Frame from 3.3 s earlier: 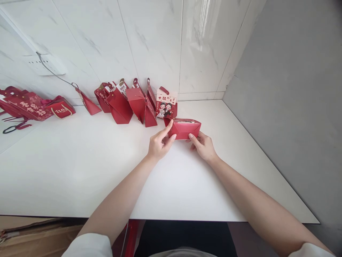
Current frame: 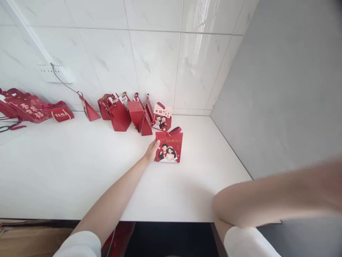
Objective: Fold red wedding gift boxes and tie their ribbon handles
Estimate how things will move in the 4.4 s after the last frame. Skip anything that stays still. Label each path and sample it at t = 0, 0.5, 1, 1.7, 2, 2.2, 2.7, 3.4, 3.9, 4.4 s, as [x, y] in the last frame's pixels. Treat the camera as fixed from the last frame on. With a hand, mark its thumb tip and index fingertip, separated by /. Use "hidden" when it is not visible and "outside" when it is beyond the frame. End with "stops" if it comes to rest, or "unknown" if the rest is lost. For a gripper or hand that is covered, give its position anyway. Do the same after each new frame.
red bride-and-groom gift box: [169, 146] [168, 147] [168, 147] [169, 147] [170, 148] [170, 148] [168, 143] [168, 147] [173, 132] [166, 135]
left hand: [158, 140]/[165, 138] [158, 140]/[164, 138] [159, 141]/[165, 140] [161, 141]/[165, 140] [161, 142]/[166, 140] [162, 142]/[166, 140] [161, 139]/[161, 136] [166, 141]/[164, 139] [161, 142]/[162, 135] [158, 138]/[164, 136]

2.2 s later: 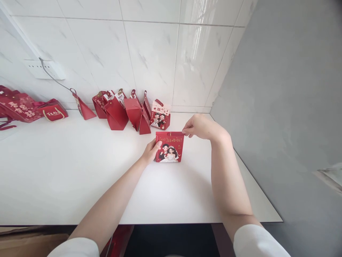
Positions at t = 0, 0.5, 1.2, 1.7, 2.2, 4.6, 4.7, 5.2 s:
red bride-and-groom gift box: [169, 147] [168, 142] [167, 145] [172, 131] [165, 133] [174, 145] stops
red ribboned box with gold emblem: hidden hidden hidden hidden hidden [91, 151] [101, 148] [92, 145]
left hand: [161, 141]/[165, 139] [160, 139]/[159, 135] [165, 140]/[163, 138] [160, 141]/[161, 133] [157, 137]/[163, 135] [97, 139]/[80, 139] [109, 137]/[91, 136] [97, 135]/[82, 134]
right hand: [187, 132]/[185, 136] [184, 127]/[181, 131] [175, 133]/[168, 135] [181, 120]/[177, 121] [177, 116]/[170, 113] [178, 137]/[181, 135] [178, 137]/[181, 135] [179, 139]/[185, 140]

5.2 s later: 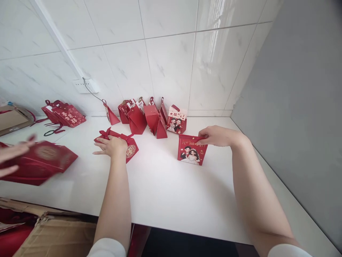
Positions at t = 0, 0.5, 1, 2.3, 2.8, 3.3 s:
bunch of red triangular gift boxes: [150, 120] [150, 120] [149, 119] [170, 125] [180, 124] [199, 119]
pink-topped wedding couple gift box: [177, 121] [177, 121] [176, 118] [180, 107] stops
left hand: [122, 137]/[110, 136] [126, 108]/[119, 110] [137, 116]/[127, 119] [167, 132]/[161, 126] [172, 130]/[171, 124] [192, 128]/[191, 118]
right hand: [197, 143]/[204, 145] [194, 120]/[196, 118] [177, 128]/[183, 118] [182, 127]/[187, 116] [189, 141]/[196, 120] [197, 134]/[211, 122]

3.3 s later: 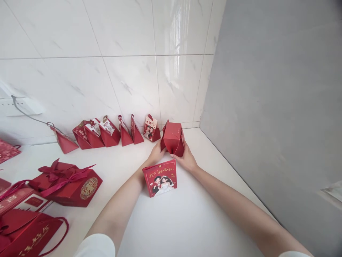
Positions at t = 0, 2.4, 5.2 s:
red bride-and-groom gift box: [160, 178] [160, 178] [166, 164]
bunch of red triangular gift boxes: [173, 138] [170, 129] [170, 129]
small red box with ribbon bow: hidden [110, 168] [122, 157]
left hand: [167, 148]/[165, 137] [96, 176]/[91, 178] [156, 169]/[153, 164]
right hand: [173, 154]/[184, 139] [189, 142]/[188, 141] unknown

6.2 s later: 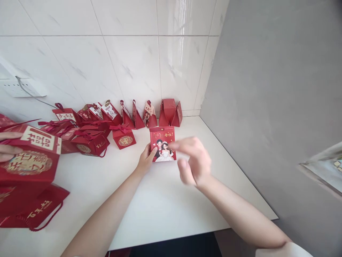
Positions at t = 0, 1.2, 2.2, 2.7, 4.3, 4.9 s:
red ribboned box with gold emblem: [91, 141] [92, 152] [135, 137] stops
red ribboned box with cord handle: [40, 206] [40, 206] [27, 201] [115, 164] hidden hidden
left hand: [156, 147]/[155, 142] [105, 153]/[73, 151] [26, 163]/[2, 168] [119, 141]/[100, 139] [139, 147]/[130, 134] [155, 146]/[157, 146]
right hand: [177, 156]/[175, 140] [170, 148]/[169, 143] [169, 151]/[169, 146] [171, 149]/[171, 145] [173, 148]/[173, 143] [176, 144]/[177, 134]

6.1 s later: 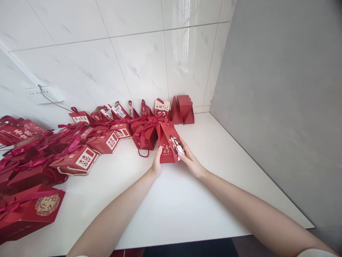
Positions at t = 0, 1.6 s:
red bride-and-groom gift box: [170, 142] [184, 145]
left hand: [160, 145]/[168, 140] [173, 154]/[170, 144]
right hand: [180, 151]/[180, 137] [191, 144]/[183, 141]

